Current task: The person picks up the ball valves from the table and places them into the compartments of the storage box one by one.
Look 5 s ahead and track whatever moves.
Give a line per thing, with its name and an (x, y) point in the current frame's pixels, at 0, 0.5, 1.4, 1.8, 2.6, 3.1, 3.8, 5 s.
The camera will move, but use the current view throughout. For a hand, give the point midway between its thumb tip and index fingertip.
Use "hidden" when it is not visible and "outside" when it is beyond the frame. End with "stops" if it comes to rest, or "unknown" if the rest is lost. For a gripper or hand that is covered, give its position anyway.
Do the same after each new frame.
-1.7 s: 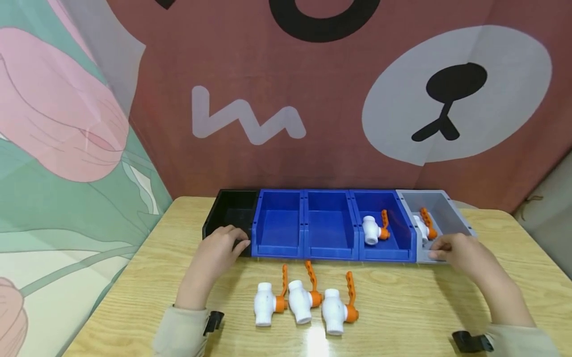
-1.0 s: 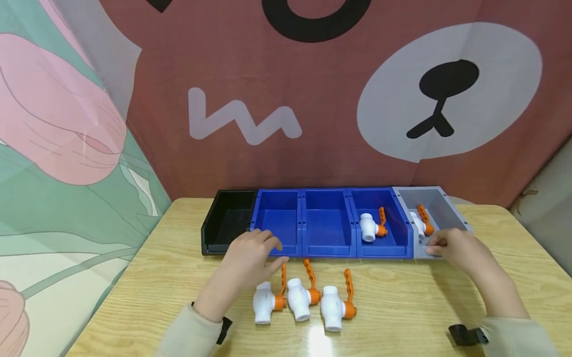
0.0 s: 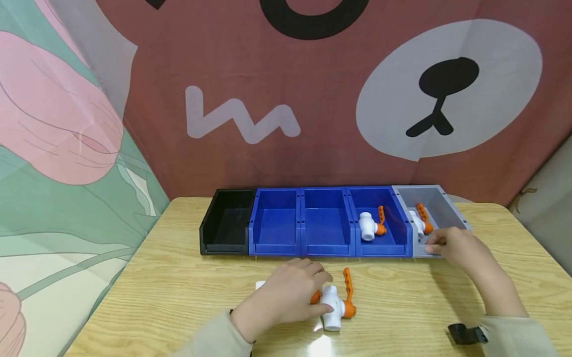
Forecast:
white ball valve with orange handle: (335, 306) (335, 306) (338, 308) (338, 308) (338, 306) (338, 295) (336, 263) (331, 226)
left hand: (335, 297) (348, 311) (344, 320) (343, 319) (340, 313) (343, 301) (340, 270) (338, 232)

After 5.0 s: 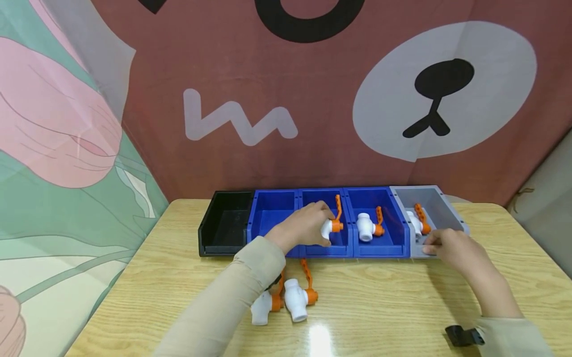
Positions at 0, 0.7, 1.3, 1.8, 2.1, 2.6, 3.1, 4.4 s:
left hand: (336, 233) (334, 231) (334, 232) (333, 235) (333, 237) (334, 236) (337, 232) (332, 246)

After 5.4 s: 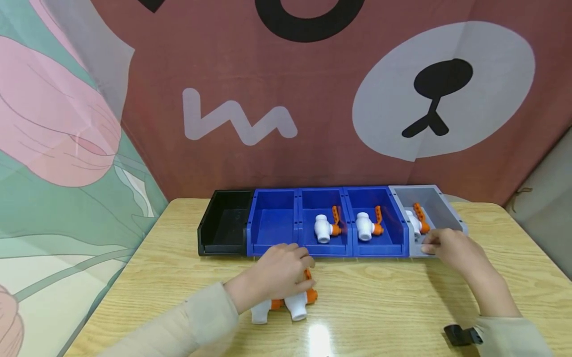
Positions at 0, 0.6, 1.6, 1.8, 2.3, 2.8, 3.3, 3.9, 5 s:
white ball valve with orange handle: (298, 299) (298, 299) (301, 298) (301, 298) (301, 297) (300, 299) (289, 282) (284, 266) (271, 224)
left hand: (316, 276) (310, 292) (308, 304) (308, 305) (307, 304) (304, 303) (295, 284) (290, 266) (278, 228)

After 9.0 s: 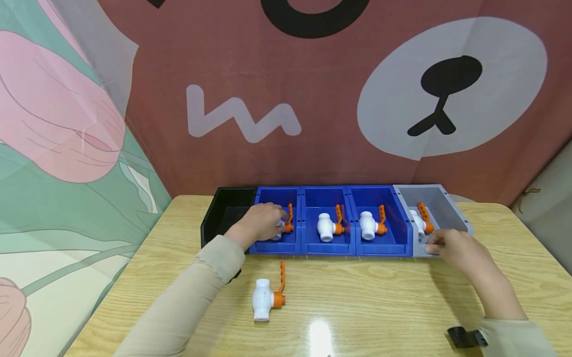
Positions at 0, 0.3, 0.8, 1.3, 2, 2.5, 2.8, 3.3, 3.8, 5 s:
left hand: (289, 225) (289, 222) (289, 227) (293, 246) (291, 274) (288, 287) (283, 294) (278, 303) (275, 307) (271, 305)

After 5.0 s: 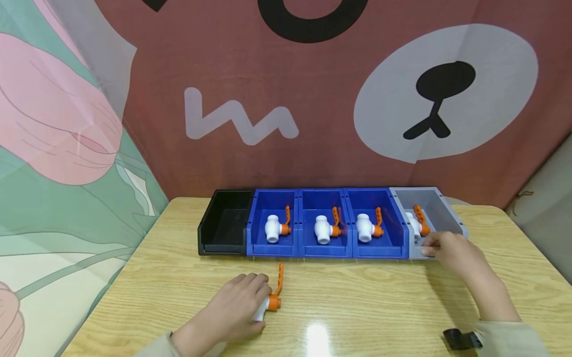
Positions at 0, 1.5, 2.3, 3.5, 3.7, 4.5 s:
white ball valve with orange handle: (263, 303) (243, 286) (235, 265) (224, 231) (224, 228) (230, 224)
left hand: (268, 307) (249, 290) (241, 271) (231, 236) (232, 234) (237, 228)

